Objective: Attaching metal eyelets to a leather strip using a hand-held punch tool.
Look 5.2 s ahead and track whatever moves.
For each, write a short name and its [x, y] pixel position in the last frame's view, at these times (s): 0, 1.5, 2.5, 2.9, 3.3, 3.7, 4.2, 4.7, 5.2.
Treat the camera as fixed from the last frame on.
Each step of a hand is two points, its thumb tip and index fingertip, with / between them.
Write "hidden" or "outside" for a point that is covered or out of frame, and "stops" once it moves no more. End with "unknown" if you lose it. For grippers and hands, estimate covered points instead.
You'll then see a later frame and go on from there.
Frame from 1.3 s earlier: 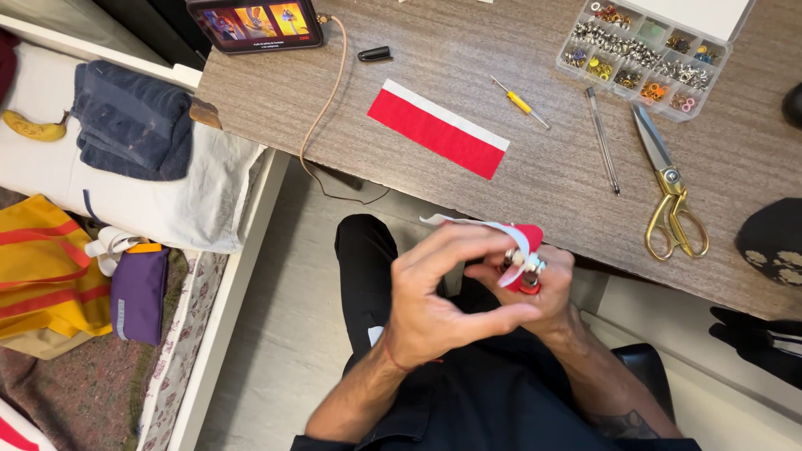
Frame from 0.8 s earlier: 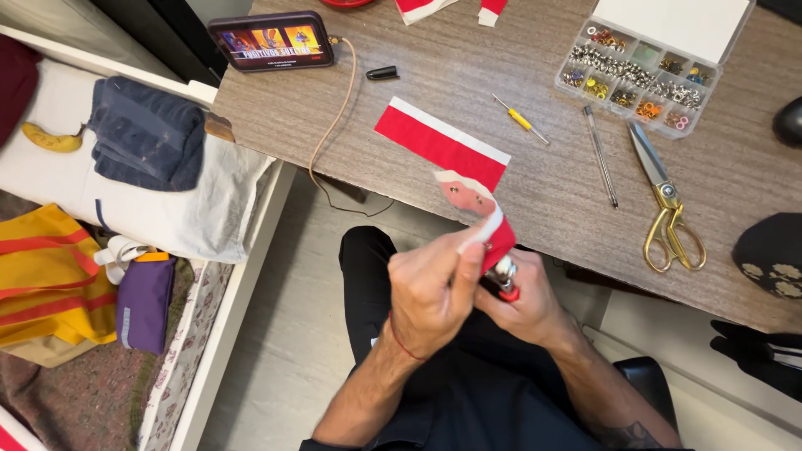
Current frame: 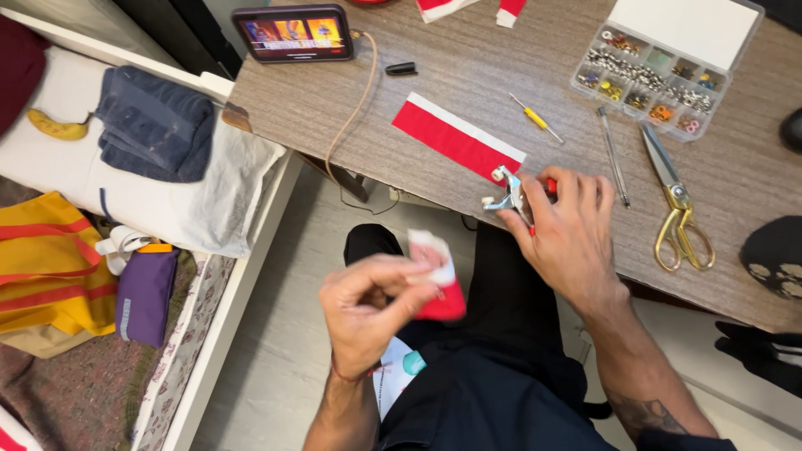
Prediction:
red and white strip with metal eyelets: [436, 278] [484, 293] [496, 311] [495, 313] [495, 313] [498, 311] [485, 297] [476, 292] [459, 228]
left hand: [439, 288]/[431, 272] [402, 308]/[402, 309] [393, 333]/[401, 344] [403, 334]/[405, 338] [411, 338]/[408, 337] [405, 338]/[403, 324] [394, 310]/[394, 313] [385, 302]/[388, 305] [393, 244]/[384, 229]
right hand: [501, 213]/[524, 181] [555, 292]/[562, 287] [595, 289]/[603, 311] [595, 295]/[596, 310] [590, 295]/[597, 309] [594, 304]/[609, 306] [586, 282]/[594, 300] [573, 277]/[580, 294] [524, 219]/[542, 188]

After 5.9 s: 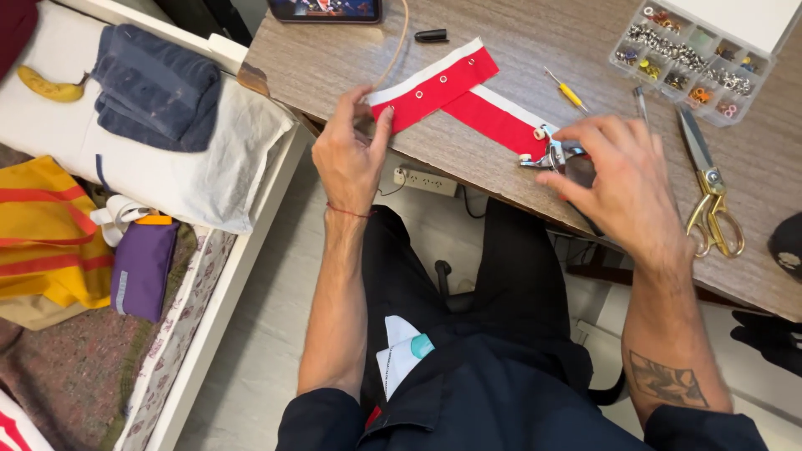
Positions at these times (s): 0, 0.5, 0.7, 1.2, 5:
punch pliers with red and black handles: [555, 154] [568, 162] [573, 163] [578, 255] [543, 284]
left hand: [389, 111]/[371, 92] [448, 182]/[438, 168] [480, 201]/[471, 187] [563, 283]/[565, 230] [546, 300]/[526, 281]
right hand: [538, 182]/[558, 141] [554, 172]/[565, 145] [564, 178]/[570, 148] [572, 249]/[584, 209] unknown

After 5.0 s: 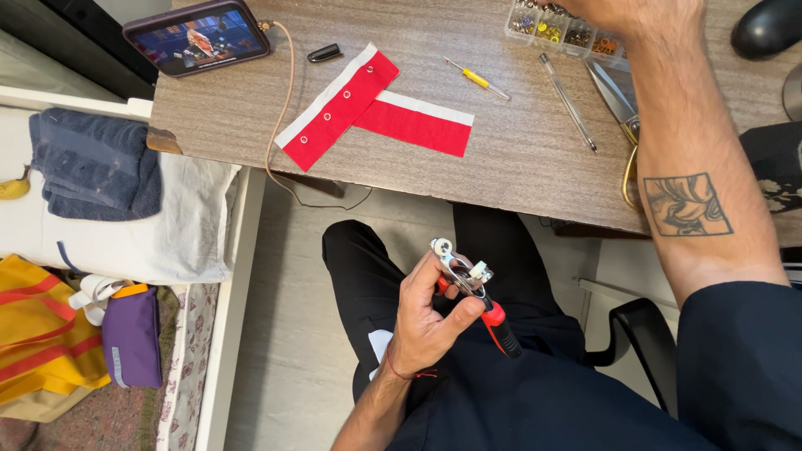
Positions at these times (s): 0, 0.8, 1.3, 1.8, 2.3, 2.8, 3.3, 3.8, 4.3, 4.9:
small silver eyelet ring: hidden hidden hidden hidden [544, 28] [525, 108] stops

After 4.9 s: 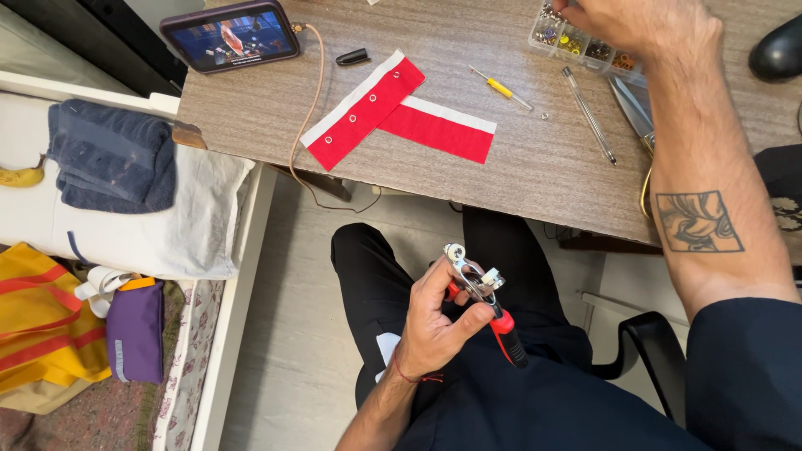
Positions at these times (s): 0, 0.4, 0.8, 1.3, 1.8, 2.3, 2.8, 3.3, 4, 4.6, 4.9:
punch pliers with red and black handles: [485, 293] [485, 293] [492, 296] [498, 294] [502, 293] [502, 296] [496, 296] [497, 270] [494, 165] [503, 157] [503, 157]
small silver eyelet piece: hidden hidden hidden hidden hidden hidden [559, 161] [548, 177] [549, 224] [560, 205] hidden
left hand: [488, 309]/[482, 279] [489, 308]/[482, 280] [495, 311]/[488, 281] [502, 310]/[500, 286] [507, 309]/[501, 285] [506, 310]/[505, 288] [501, 312]/[493, 282] [504, 283]/[488, 274] [495, 193]/[484, 154] [570, 209]/[561, 175] [596, 199]/[586, 201]

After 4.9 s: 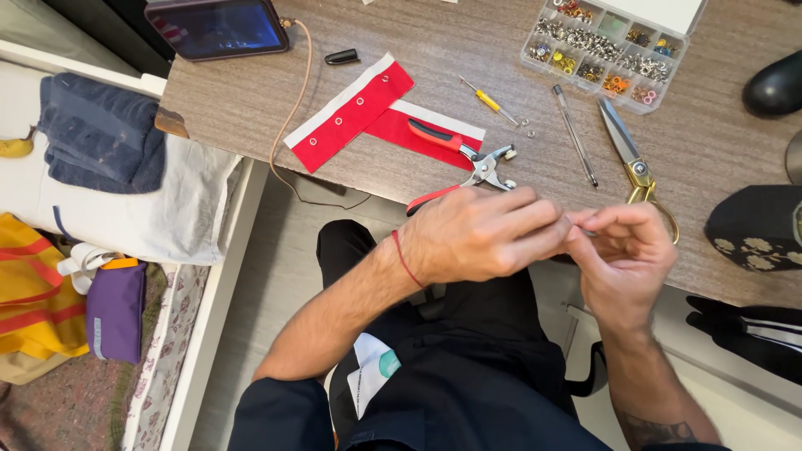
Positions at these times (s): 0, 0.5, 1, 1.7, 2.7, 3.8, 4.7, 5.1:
left hand: [560, 226]/[553, 227] [556, 32]/[551, 26] [568, 28]/[562, 28] [546, 15]/[546, 29] [541, 20]/[542, 37] [537, 19]/[536, 21] [533, 10]/[532, 9] [532, 16]/[531, 23]
right hand: [566, 229]/[594, 227] [530, 229]/[537, 225] [533, 225]/[537, 227] stops

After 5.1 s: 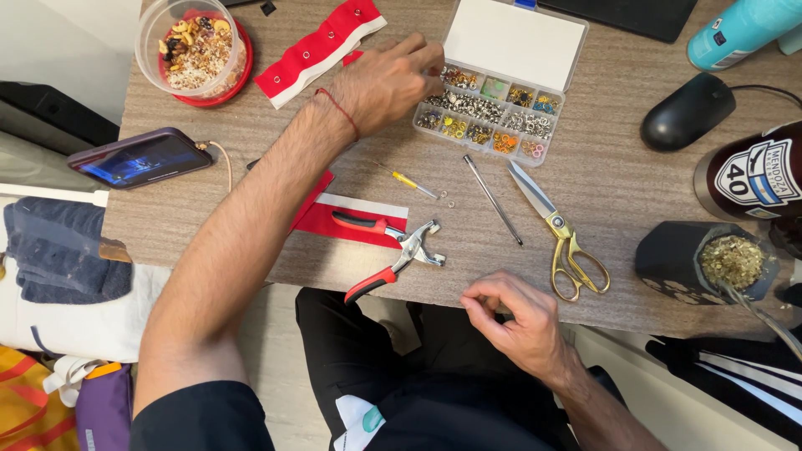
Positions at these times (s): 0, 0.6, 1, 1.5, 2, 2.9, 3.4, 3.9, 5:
left hand: [429, 89]/[433, 93] [422, 89]/[430, 98] [416, 86]/[432, 99] [415, 86]/[428, 103] [442, 94]/[440, 96] [459, 187]/[459, 179] [460, 179]/[459, 178] [454, 163]/[454, 164] [539, 113]/[534, 123]
right hand: [465, 296]/[469, 298] [465, 296]/[470, 298] [465, 297]/[469, 299] [465, 297]/[470, 300] [464, 296]/[468, 301] [459, 290]/[460, 278] [458, 289]/[459, 279] [459, 290]/[460, 280] [460, 291]/[463, 289]

